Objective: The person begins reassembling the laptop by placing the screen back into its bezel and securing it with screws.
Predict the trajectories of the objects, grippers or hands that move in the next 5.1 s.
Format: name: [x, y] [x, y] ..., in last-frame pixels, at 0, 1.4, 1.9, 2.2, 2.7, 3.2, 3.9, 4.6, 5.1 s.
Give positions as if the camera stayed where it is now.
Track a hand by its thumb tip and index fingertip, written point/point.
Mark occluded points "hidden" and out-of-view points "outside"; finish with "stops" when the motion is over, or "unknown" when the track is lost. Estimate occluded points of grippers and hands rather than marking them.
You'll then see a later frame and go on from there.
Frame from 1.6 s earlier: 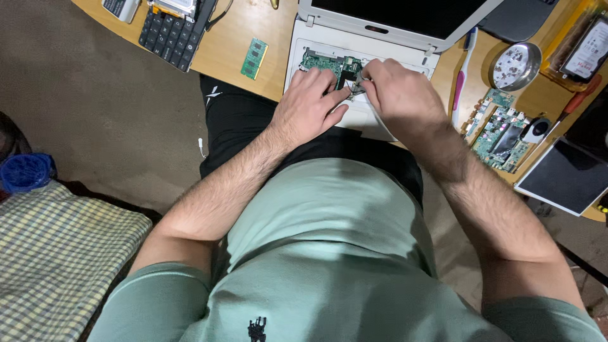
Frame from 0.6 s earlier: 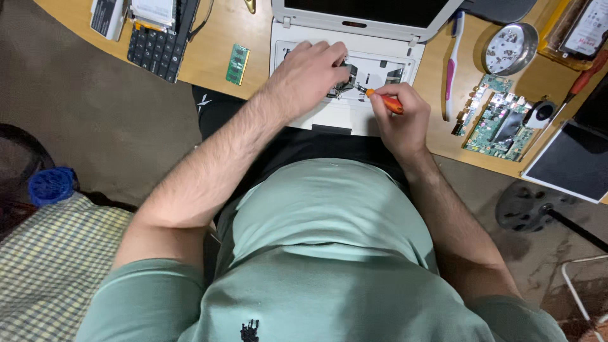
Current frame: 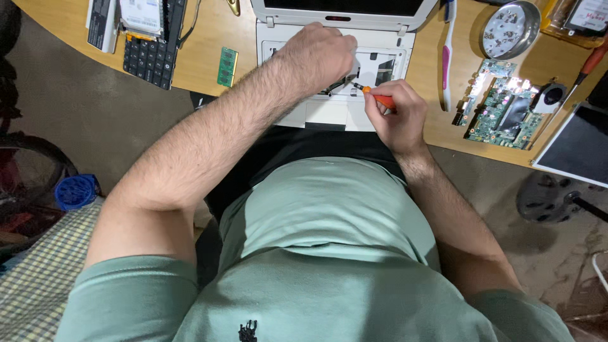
small orange screwdriver: [376, 96] [383, 91] [382, 92] [382, 91] [381, 90] [382, 90] [379, 89] [365, 86] [364, 87]
small wireless card with white label: hidden hidden hidden [354, 62] [219, 46] [233, 69] [225, 64] stops
left hand: [326, 61]/[329, 69] [322, 80]/[331, 76] [331, 62]/[331, 76] [335, 76]/[335, 75] [216, 47]/[215, 44] [228, 69]/[212, 61] [318, 89]/[312, 75] [325, 93]/[323, 86] [323, 92]/[324, 84]
right hand: [368, 91]/[372, 96] [376, 84]/[380, 88] [375, 84]/[379, 89] [374, 84]/[378, 89] [374, 83]/[378, 88] [375, 84]/[377, 87] [370, 85]/[369, 82] [353, 83]/[358, 80] [353, 82]/[356, 81]

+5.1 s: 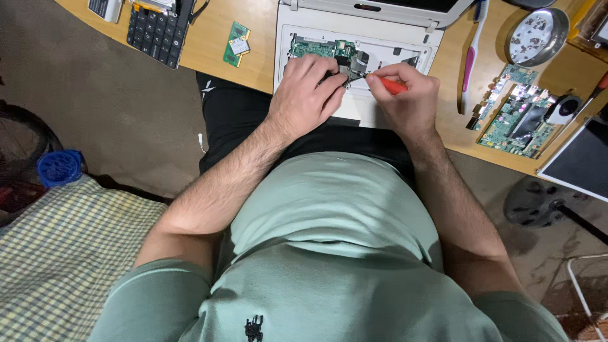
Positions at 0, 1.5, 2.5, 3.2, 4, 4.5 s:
small orange screwdriver: [383, 83] [386, 82] [395, 89] [393, 94] [423, 89] [442, 87]
left hand: [342, 85]/[344, 76] [344, 84]/[346, 74] [342, 62]/[345, 64] [394, 61]/[394, 48] [489, 102]/[471, 105] [279, 69]/[268, 49]
right hand: [372, 76]/[376, 76] [374, 73]/[379, 75] [383, 81]/[388, 82] [384, 88]/[389, 85] [384, 111]/[392, 104] [439, 95]/[429, 98]

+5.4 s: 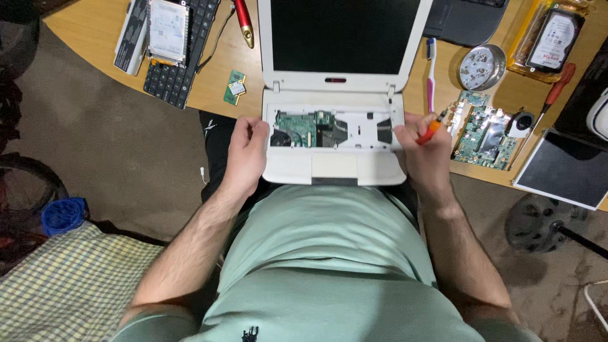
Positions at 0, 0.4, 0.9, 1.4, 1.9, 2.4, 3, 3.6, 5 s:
white laptop: [335, 83] [333, 116] [333, 119] [332, 116] [332, 118] [339, 122] [336, 122] [340, 123] [340, 115]
small orange screwdriver: [432, 128] [425, 154] [424, 149] [411, 135] [378, 123] [299, 116] [299, 115] hidden hidden
left hand: [261, 124]/[265, 127] [264, 148]/[264, 151] [268, 146]/[266, 150] [275, 111]/[276, 91] [278, 115]/[273, 79] [289, 122]/[278, 80] [287, 122]/[278, 82] [291, 121]/[277, 84] [286, 114]/[274, 80]
right hand: [399, 126]/[419, 136] [393, 164]/[408, 169] [393, 161]/[413, 164] [390, 143]/[401, 140] [381, 123]/[385, 131] [297, 116]/[297, 114] [296, 112]/[301, 113] [269, 114]/[278, 95] [286, 115]/[279, 103]

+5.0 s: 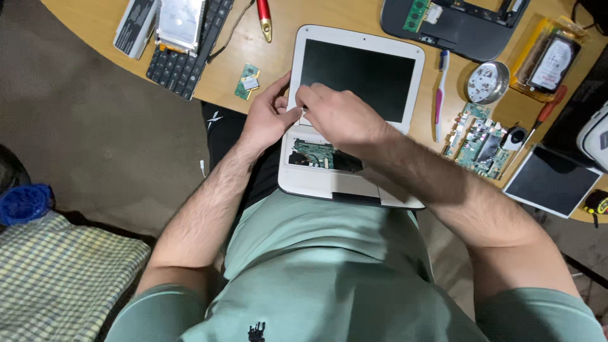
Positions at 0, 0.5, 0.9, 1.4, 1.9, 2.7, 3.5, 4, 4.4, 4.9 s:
white laptop: [352, 117] [356, 120] [353, 119] [355, 119] [354, 119] [356, 119] [361, 123] [349, 122] [346, 123] [327, 125]
small orange screwdriver: hidden [310, 114] [322, 111] [337, 107] [328, 110] [337, 108] [353, 103] [440, 82] [439, 67] [425, 60]
left hand: [296, 111]/[286, 75] [299, 110]/[290, 76] [299, 111]/[294, 71] [303, 112]/[307, 102] [298, 119]/[297, 109] [304, 114]/[304, 111] [335, 94]/[340, 91] [286, 109]/[280, 95] [289, 115]/[287, 81] [271, 112]/[267, 81]
right hand: [308, 114]/[300, 101] [301, 125]/[303, 98] [310, 109]/[316, 107] [333, 108]/[331, 100] [324, 116]/[322, 109] [331, 111]/[330, 106] [344, 99]/[349, 92] [422, 84]/[421, 86] [427, 66]/[423, 72] [417, 62]/[418, 62]

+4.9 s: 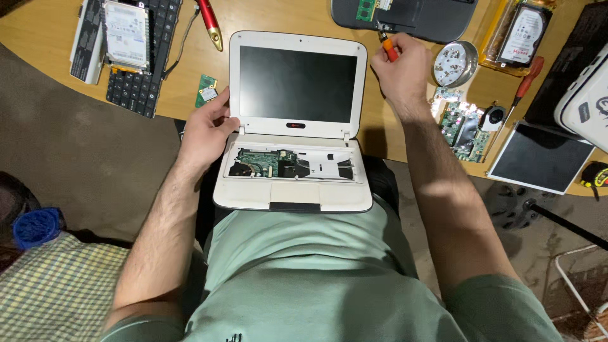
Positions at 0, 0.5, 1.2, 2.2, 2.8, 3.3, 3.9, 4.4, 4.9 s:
small orange screwdriver: [389, 48] [386, 39] [392, 39] [383, 35] [381, 36] [371, 37] stops
left hand: [236, 120]/[229, 88] [267, 99]/[265, 73] [347, 72]/[351, 44] [347, 81]/[355, 45] stops
right hand: [380, 50]/[381, 50] [381, 46]/[381, 46] [383, 42]/[387, 38] [381, 34]/[379, 30] [378, 35]/[380, 29] [373, 38]/[360, 16] [370, 32]/[367, 11] [357, 39]/[379, 29] [371, 32]/[368, 24]

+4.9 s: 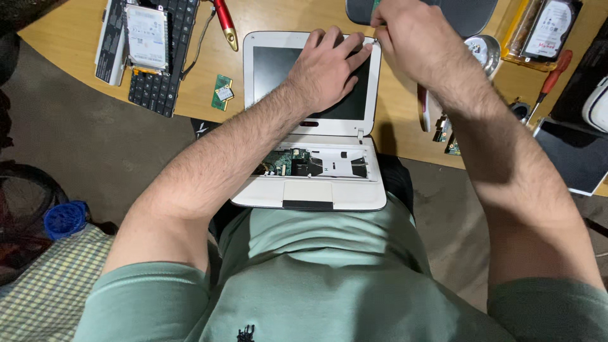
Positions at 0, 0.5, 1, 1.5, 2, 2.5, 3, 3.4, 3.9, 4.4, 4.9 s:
small orange screwdriver: [386, 38] [386, 40] [389, 36] [393, 44] [397, 59] [407, 66] [405, 73] [400, 93] [399, 102] [399, 102] [370, 66]
left hand: [357, 78]/[369, 44] [357, 78]/[369, 45] [358, 79]/[370, 45] [358, 78]/[368, 45] [358, 70]/[367, 48] [370, 53]/[369, 42] [385, 49]/[385, 45] [377, 40]/[380, 40] [375, 34]/[385, 34] [373, 37]/[373, 38] [255, 62]/[246, 48]
right hand: [385, 30]/[382, 21] [385, 29]/[395, 25] [381, 31]/[392, 23] [392, 44]/[392, 42] [391, 59]/[393, 52] [400, 62]/[402, 57] [399, 66]/[401, 61] [394, 86]/[396, 82] [391, 94]/[396, 91] [393, 95]/[396, 93] [357, 65]/[365, 57]

